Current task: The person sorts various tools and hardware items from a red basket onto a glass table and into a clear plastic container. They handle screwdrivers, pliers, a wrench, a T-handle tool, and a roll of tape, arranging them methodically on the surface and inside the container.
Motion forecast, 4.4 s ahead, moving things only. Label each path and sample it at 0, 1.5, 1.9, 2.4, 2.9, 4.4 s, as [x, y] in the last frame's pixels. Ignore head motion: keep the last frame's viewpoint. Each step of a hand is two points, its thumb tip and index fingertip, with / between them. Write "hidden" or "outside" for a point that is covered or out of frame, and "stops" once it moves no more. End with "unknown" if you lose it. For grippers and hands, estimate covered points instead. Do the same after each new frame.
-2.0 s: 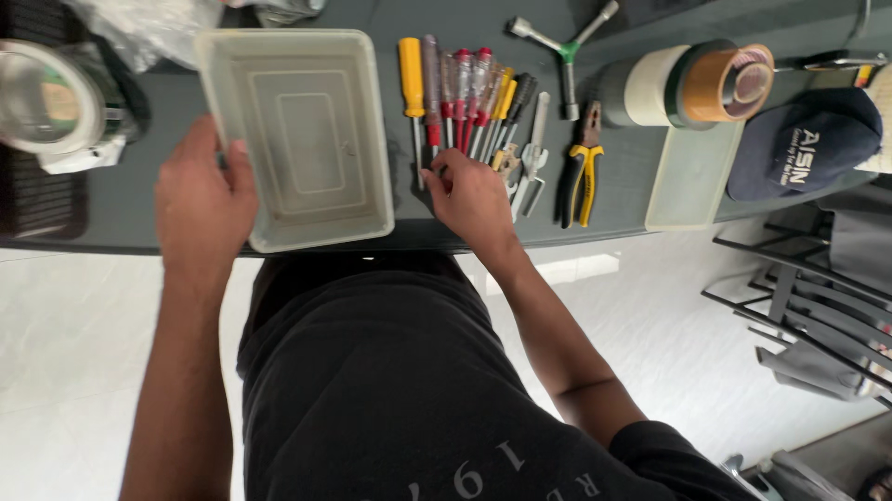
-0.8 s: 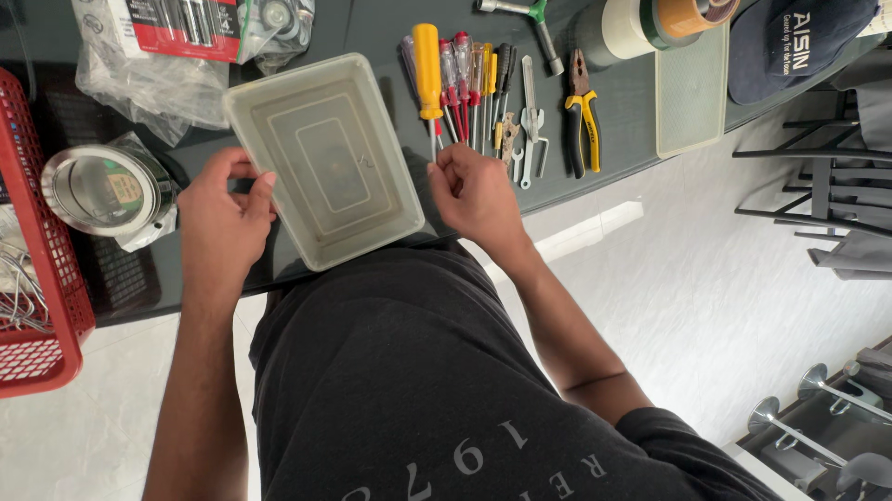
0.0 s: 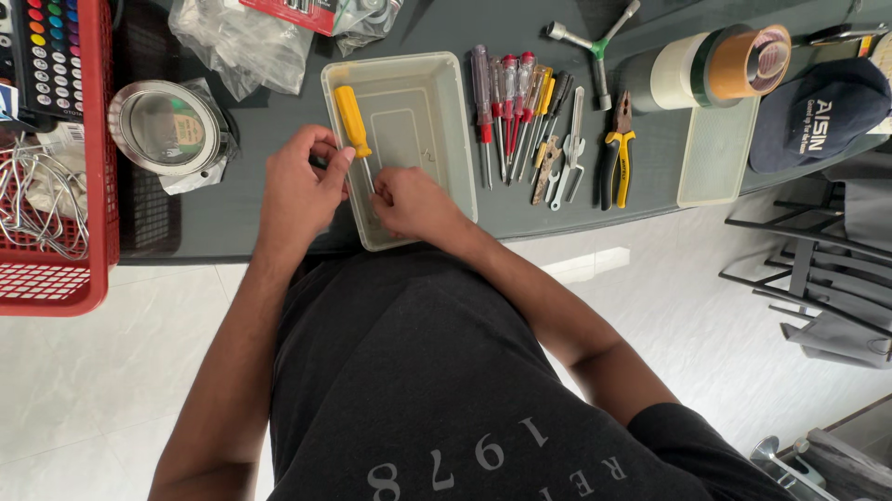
large purple-gray screwdriver with red collar: [484, 118] [476, 115] [480, 122] [384, 157] [377, 155] [354, 153]
left hand: [351, 150]/[341, 144] [347, 148]/[328, 131] [344, 146]/[330, 132] [344, 150]/[334, 143] stops
right hand: [373, 197]/[384, 204] [476, 120]/[488, 124] [480, 143]/[480, 141] [381, 156]/[390, 166] [372, 157]/[385, 163] [350, 158]/[364, 162]

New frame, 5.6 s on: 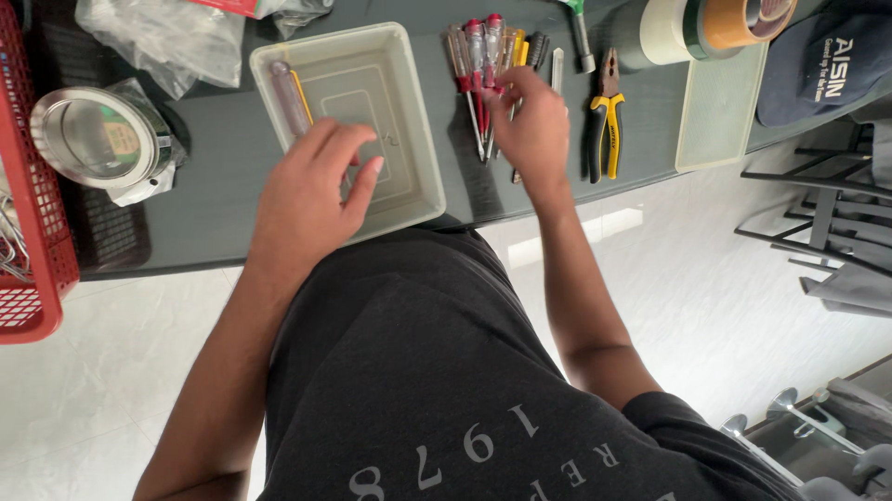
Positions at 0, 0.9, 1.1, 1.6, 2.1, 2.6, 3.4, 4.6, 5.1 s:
clear amber screwdriver with red collar: [466, 89] [454, 80] [419, 102] [342, 135] [339, 132] [332, 134] [326, 139] [326, 139] [335, 130]
clear tester screwdriver with red cap and shaft: [478, 82] [478, 82] [478, 82] [478, 82] [478, 82] [478, 82] [459, 94] [321, 180] [226, 182]
left hand: [375, 162]/[367, 142] [280, 147]/[243, 117] [285, 153]/[239, 115] [318, 154]/[283, 109] [322, 158]/[291, 114] [318, 159]/[291, 114] [297, 147]/[249, 93] [336, 154]/[331, 131] [227, 137]/[256, 140]
right hand: [486, 92]/[500, 85] [450, 82]/[464, 86] [414, 104]/[430, 105] [338, 124]/[359, 129] [341, 117]/[353, 117] [338, 120]/[329, 84] [460, 79]/[483, 66] [350, 183]/[337, 151] [329, 110]/[345, 101]

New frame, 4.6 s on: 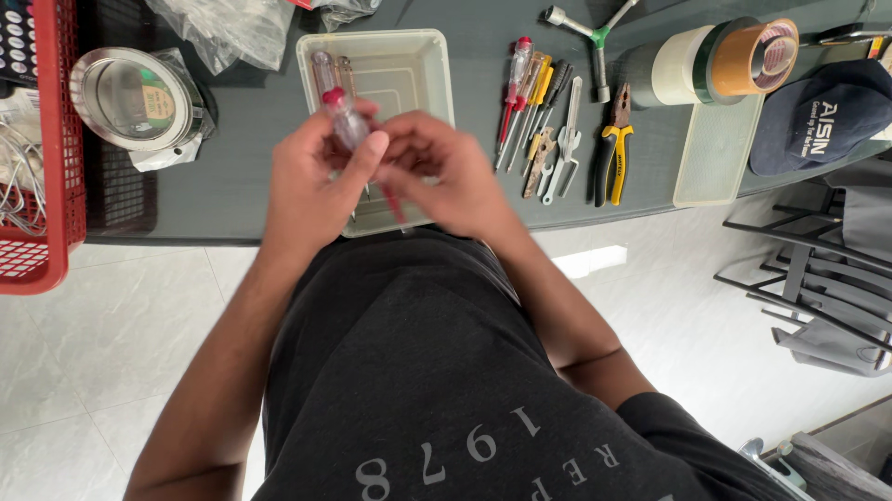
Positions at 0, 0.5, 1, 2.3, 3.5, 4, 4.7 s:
clear amber screwdriver with red collar: [347, 86] [359, 122] [377, 117] [370, 148] [362, 157] [353, 189] [353, 189]
clear tester screwdriver with red cap and shaft: [367, 157] [252, 156] [239, 157] [273, 158] [286, 150] [303, 146] [375, 145]
left hand: [371, 140]/[366, 118] [268, 113]/[292, 120] [274, 115]/[294, 123] [296, 119]/[308, 121] [299, 114]/[308, 115] [312, 102]/[323, 100] [371, 177]/[367, 146]
right hand: [382, 170]/[374, 137] [356, 103]/[373, 96] [377, 101]/[393, 100] [401, 156]/[394, 137] [370, 140]/[348, 93] [364, 177]/[357, 135] [426, 126]/[421, 106]

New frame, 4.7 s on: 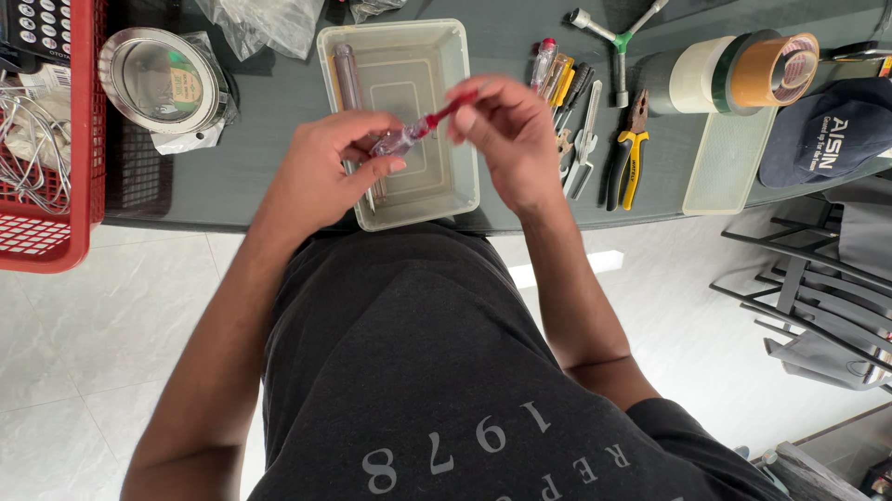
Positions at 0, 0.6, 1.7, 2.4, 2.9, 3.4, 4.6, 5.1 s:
clear tester screwdriver with red cap and shaft: [422, 127] [408, 160] [381, 113] [390, 121] stops
clear tester screwdriver with red cap and shaft: [539, 78] [539, 78] [539, 78] [539, 78] [545, 82] [439, 130] [400, 150] [397, 149]
left hand: [399, 163]/[397, 131] [372, 120]/[406, 104] [345, 125]/[320, 72] [354, 114]/[340, 81] [368, 112]/[360, 79] [356, 115]/[345, 78] [365, 126]/[354, 91] [367, 131]/[344, 82]
right hand: [461, 113]/[457, 93] [416, 175]/[407, 145] [390, 131]/[393, 107] [547, 63]/[561, 54] [524, 74]/[543, 57] [426, 119]/[428, 48] [409, 169]/[408, 130] [400, 182]/[403, 130]

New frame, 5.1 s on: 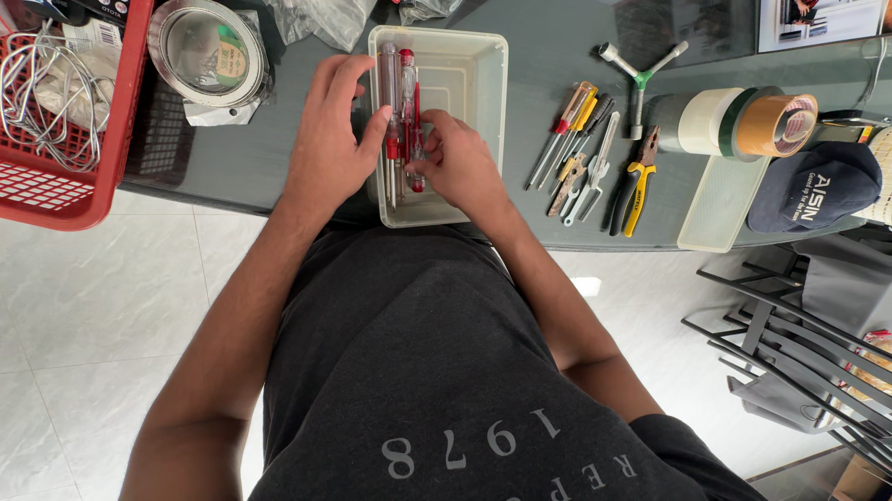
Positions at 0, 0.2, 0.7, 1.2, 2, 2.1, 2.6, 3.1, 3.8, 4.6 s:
clear tester screwdriver with red cap and shaft: [417, 135] [417, 136] [449, 138] stops
clear amber screwdriver with red collar: [560, 128] [560, 128] [562, 126] [554, 135] [432, 115] [428, 113] [425, 118] [454, 126] stops
left hand: [387, 114]/[372, 61] [387, 114]/[372, 61] [402, 113]/[393, 70] [405, 110]/[397, 70] [395, 124]/[384, 75] [394, 125]/[383, 76] [396, 123]/[383, 74] [443, 135]/[442, 93] [478, 134]/[482, 101] [450, 129]/[458, 103]
right hand: [410, 171]/[419, 120] [411, 169]/[418, 118] [569, 99]/[592, 89] [553, 110]/[566, 100] [425, 91]/[438, 67] [422, 92]/[436, 68] [420, 96]/[432, 74] [597, 96]/[608, 88] [567, 103]/[578, 115] [547, 113]/[549, 100]

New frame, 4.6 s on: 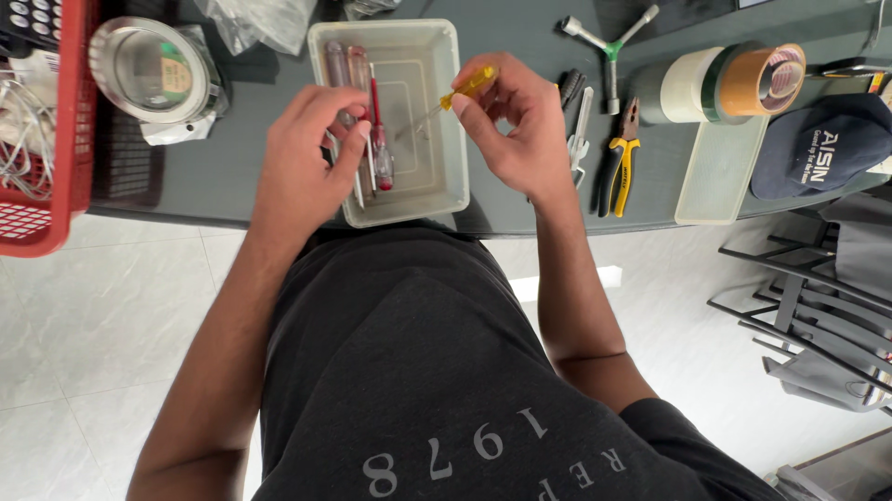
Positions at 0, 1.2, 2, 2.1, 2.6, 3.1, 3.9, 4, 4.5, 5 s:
translucent yellow screwdriver: [446, 103] [387, 120] [384, 122] [387, 116] stops
small thin yellow screwdriver: [537, 118] [537, 118] [537, 118] [537, 118] [537, 118] [540, 121] [534, 122] [521, 121] [433, 178] [426, 186]
left hand: [363, 127]/[364, 99] [342, 127]/[336, 96] [349, 124]/[344, 93] [349, 125]/[346, 95] [351, 125]/[348, 94] [390, 132]/[393, 105] [371, 133]/[371, 105] [386, 141]/[387, 114] [417, 188]/[414, 183] [385, 156]/[383, 137]
right hand: [458, 99]/[458, 84] [400, 106]/[413, 98] [395, 111]/[404, 99] [391, 107]/[400, 98] [454, 85]/[460, 80] [531, 112]/[551, 109] [534, 99]/[539, 100] [537, 101]/[536, 103] [459, 179]/[456, 167] [452, 169]/[452, 177]

